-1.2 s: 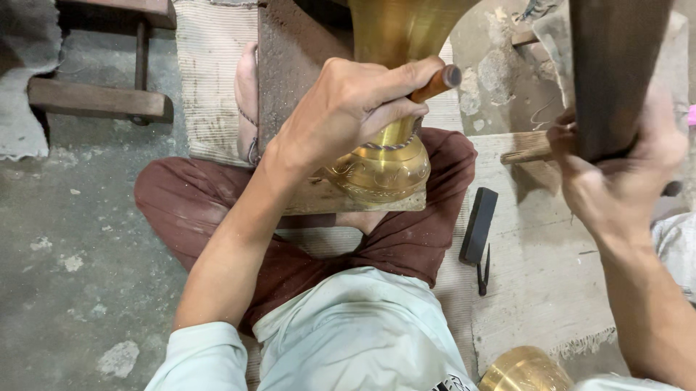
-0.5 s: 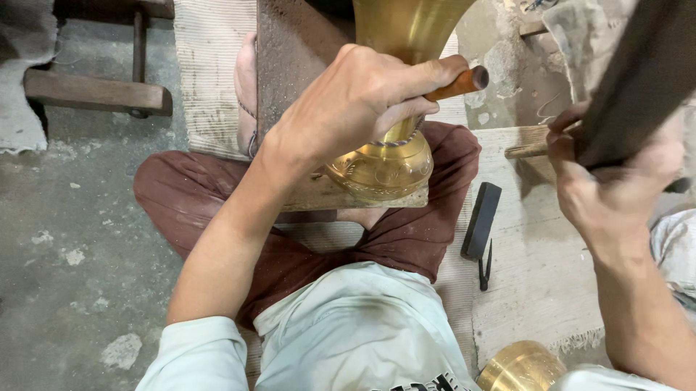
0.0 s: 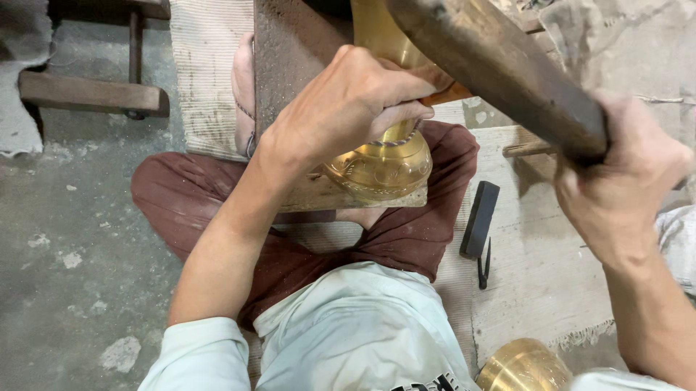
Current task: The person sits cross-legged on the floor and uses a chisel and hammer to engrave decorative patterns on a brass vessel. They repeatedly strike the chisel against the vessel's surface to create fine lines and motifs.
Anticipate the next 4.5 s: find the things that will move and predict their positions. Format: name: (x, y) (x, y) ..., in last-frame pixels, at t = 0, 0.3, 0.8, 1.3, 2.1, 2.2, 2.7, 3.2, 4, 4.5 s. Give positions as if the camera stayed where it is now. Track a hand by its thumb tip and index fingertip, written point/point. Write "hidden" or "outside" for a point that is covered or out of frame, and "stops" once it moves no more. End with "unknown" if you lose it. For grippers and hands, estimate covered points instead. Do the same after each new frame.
chisel with orange-brown handle: (440, 95) (436, 96) (433, 99) (421, 113) (458, 220) (489, 243) (477, 226) (474, 229) (465, 227) (468, 222)
dark wooden mallet stick: (500, 71) (601, 69) (562, 73) (495, 102) (468, 252) stops
left hand: (425, 116)/(445, 81) (426, 118)/(450, 74) (422, 122)/(444, 79) (414, 120)/(433, 94) (463, 197)/(457, 185) (486, 223)/(491, 216) (477, 216)/(479, 197) (482, 218)/(485, 204) (469, 209)/(471, 202) (468, 209)/(471, 196)
right hand: (569, 126)/(576, 105) (565, 130)/(579, 86) (568, 142)/(582, 112) (552, 153)/(570, 125) (437, 225)/(442, 210) (464, 215)/(452, 204) (463, 229)/(452, 215) (465, 236)/(448, 217) (464, 227)/(437, 227) (458, 228)/(447, 209)

